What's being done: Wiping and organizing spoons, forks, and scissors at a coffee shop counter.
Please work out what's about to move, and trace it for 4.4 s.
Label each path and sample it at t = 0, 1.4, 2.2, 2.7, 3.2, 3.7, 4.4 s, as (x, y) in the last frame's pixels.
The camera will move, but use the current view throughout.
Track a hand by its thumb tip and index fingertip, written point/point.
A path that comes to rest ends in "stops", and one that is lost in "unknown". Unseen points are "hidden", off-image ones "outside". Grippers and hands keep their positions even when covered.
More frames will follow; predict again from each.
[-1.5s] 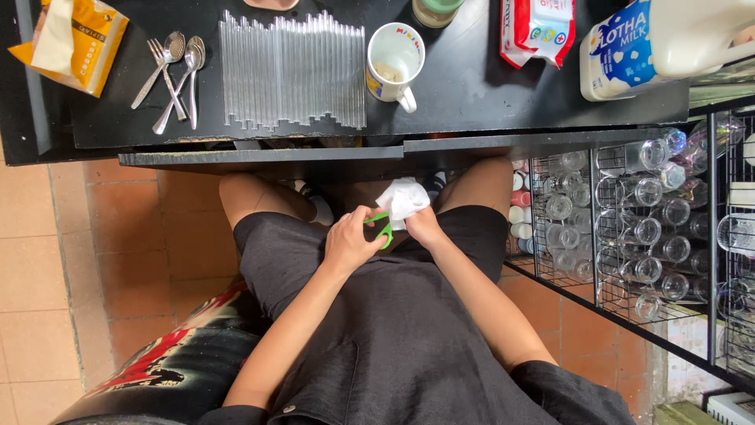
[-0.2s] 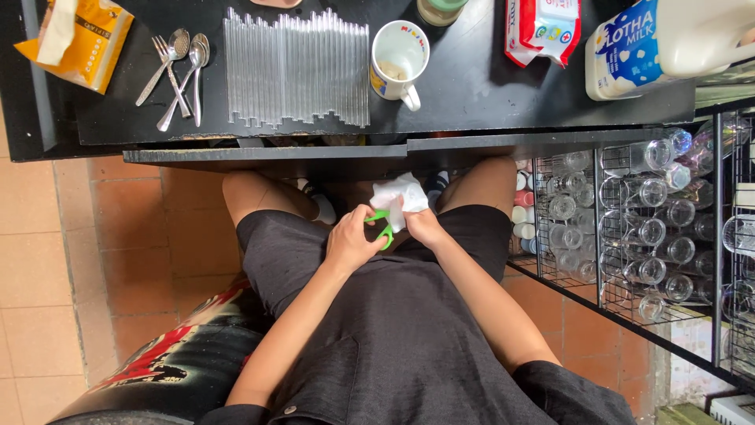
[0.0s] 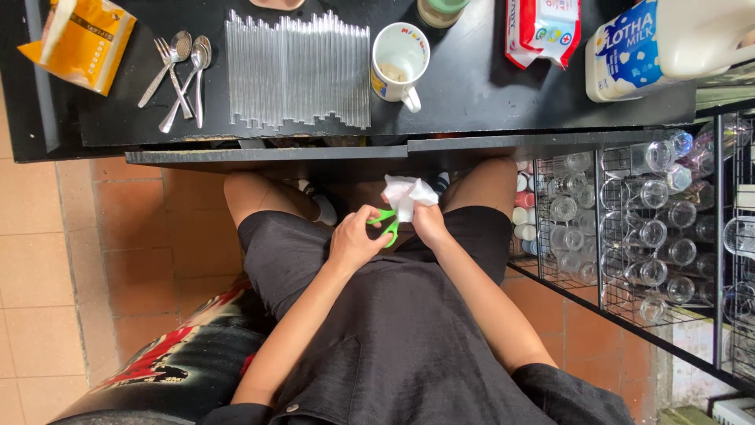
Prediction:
green-handled scissors: (393, 221) (392, 225) (359, 159) (382, 40) (389, 47) (400, 44) (418, 49)
left hand: (390, 235)/(377, 218) (388, 242)/(375, 226) (341, 176)/(337, 155) (361, 54)/(351, 48) (354, 49)/(360, 48) (361, 56)/(366, 56) (387, 67)/(388, 33)
right hand: (409, 201)/(394, 190) (422, 180)/(405, 183) (426, 177)/(411, 183) (422, 181)/(407, 188) (420, 182)/(405, 192) (422, 179)/(407, 187) (422, 180)/(407, 185)

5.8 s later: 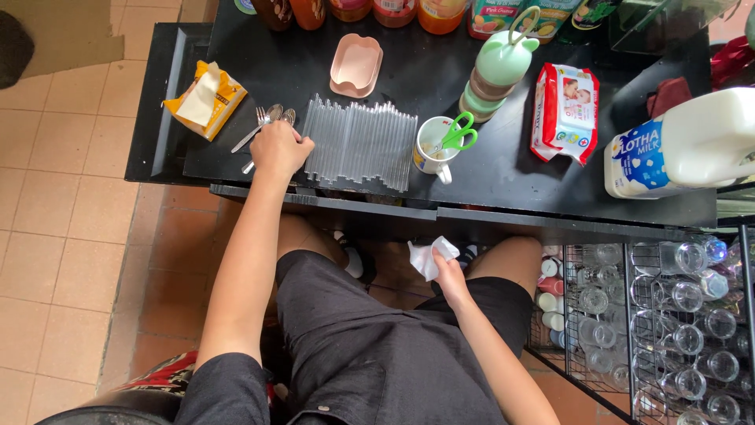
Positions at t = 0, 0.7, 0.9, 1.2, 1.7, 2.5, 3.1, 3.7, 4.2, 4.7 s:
small bunch of clear straws: (306, 132) (300, 123) (298, 106) (340, 91) (436, 105) (431, 134) (420, 139) stops
small bunch of clear straws: hidden hidden hidden hidden hidden hidden hidden (314, 135) (308, 130) (331, 98)
left hand: (306, 142)/(298, 144) (299, 134)/(297, 136) (301, 118)/(302, 122) (351, 112)/(355, 112) (437, 122)/(432, 115) (431, 153)/(424, 145) (427, 155)/(421, 126) (312, 144)/(302, 143) (307, 144)/(296, 149) (341, 130)/(348, 127)

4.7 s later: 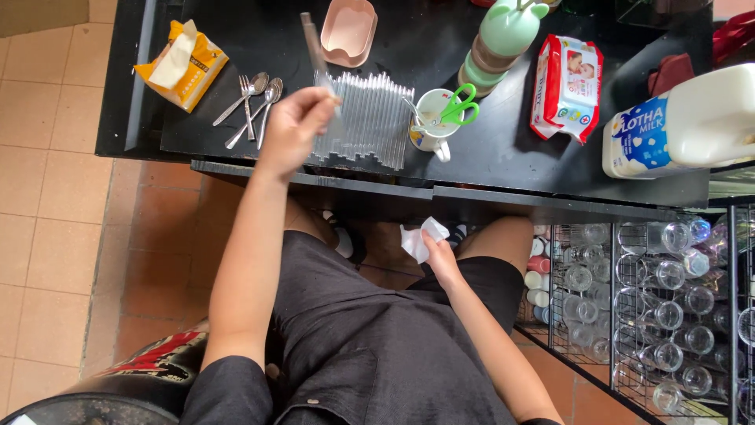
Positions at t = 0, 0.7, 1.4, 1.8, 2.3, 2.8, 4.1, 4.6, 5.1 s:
small bunch of clear straws: (321, 68) (396, 64) (421, 88) (429, 102) hidden hidden hidden hidden hidden
small bunch of clear straws: hidden hidden hidden hidden hidden (310, 110) (398, 72) (422, 96) (427, 97)
left hand: (332, 105)/(340, 102) (410, 83)/(419, 77) (429, 105)/(426, 102) (431, 123)/(429, 114) (407, 118)/(414, 97) (309, 114)/(297, 111) (406, 83)/(406, 81) (422, 105)/(422, 96) (430, 107)/(430, 97)

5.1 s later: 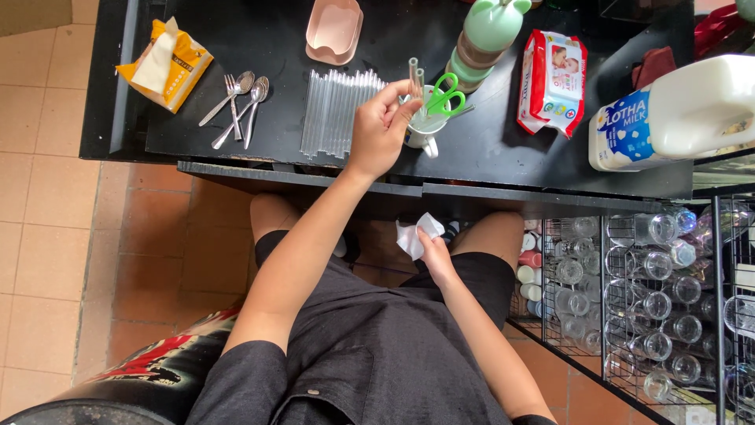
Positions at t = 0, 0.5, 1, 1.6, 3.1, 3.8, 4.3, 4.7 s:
small bunch of clear straws: (418, 92) (418, 112) (413, 120) hidden hidden hidden hidden hidden
small bunch of clear straws: hidden hidden hidden (312, 112) (383, 73) (411, 119) (418, 124) hidden
left hand: (421, 102)/(421, 93) (427, 114)/(423, 106) (413, 131)/(414, 119) (309, 114)/(298, 113) (389, 86)/(390, 85) (413, 120)/(409, 109) (400, 127)/(399, 106) (316, 115)/(307, 115)

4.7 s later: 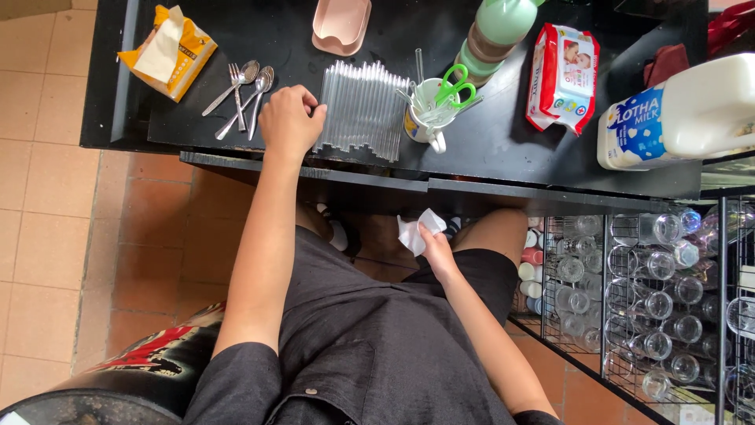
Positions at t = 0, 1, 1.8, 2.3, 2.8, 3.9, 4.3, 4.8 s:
small bunch of clear straws: (323, 106) (308, 108) (403, 77) (426, 111) hidden hidden hidden hidden
small bunch of clear straws: hidden hidden hidden hidden hidden (326, 66) (394, 69) (424, 103)
left hand: (322, 106)/(312, 107) (302, 111)/(289, 109) (409, 90)/(404, 90) (427, 117)/(421, 109) (377, 105)/(380, 92) (330, 80)/(336, 78) (407, 87)/(405, 87) (424, 113)/(419, 101)

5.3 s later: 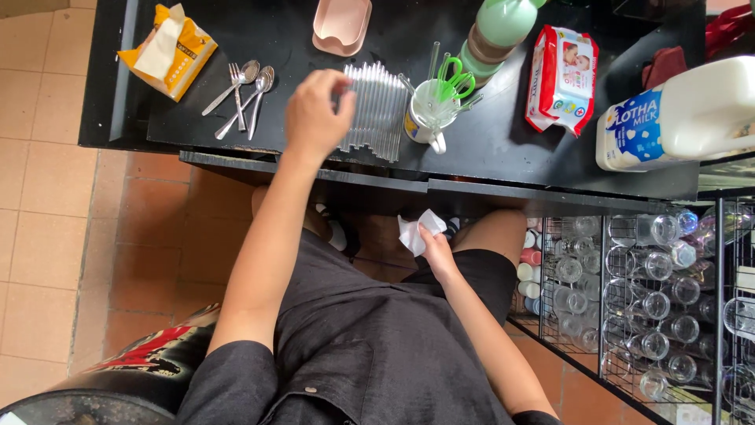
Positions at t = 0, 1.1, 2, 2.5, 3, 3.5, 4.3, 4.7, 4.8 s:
small bunch of clear straws: hidden (366, 64) (423, 104) hidden hidden hidden hidden hidden hidden
small bunch of clear straws: hidden hidden hidden hidden (343, 109) (339, 88) (410, 92) (422, 110) (424, 111)
left hand: (351, 93)/(348, 85) (378, 87)/(376, 87) (423, 105)/(420, 98) (369, 87)/(382, 66) (345, 114)/(327, 112) (342, 89)/(338, 92) (411, 97)/(408, 92) (418, 110)/(414, 100) (418, 109)/(417, 100)

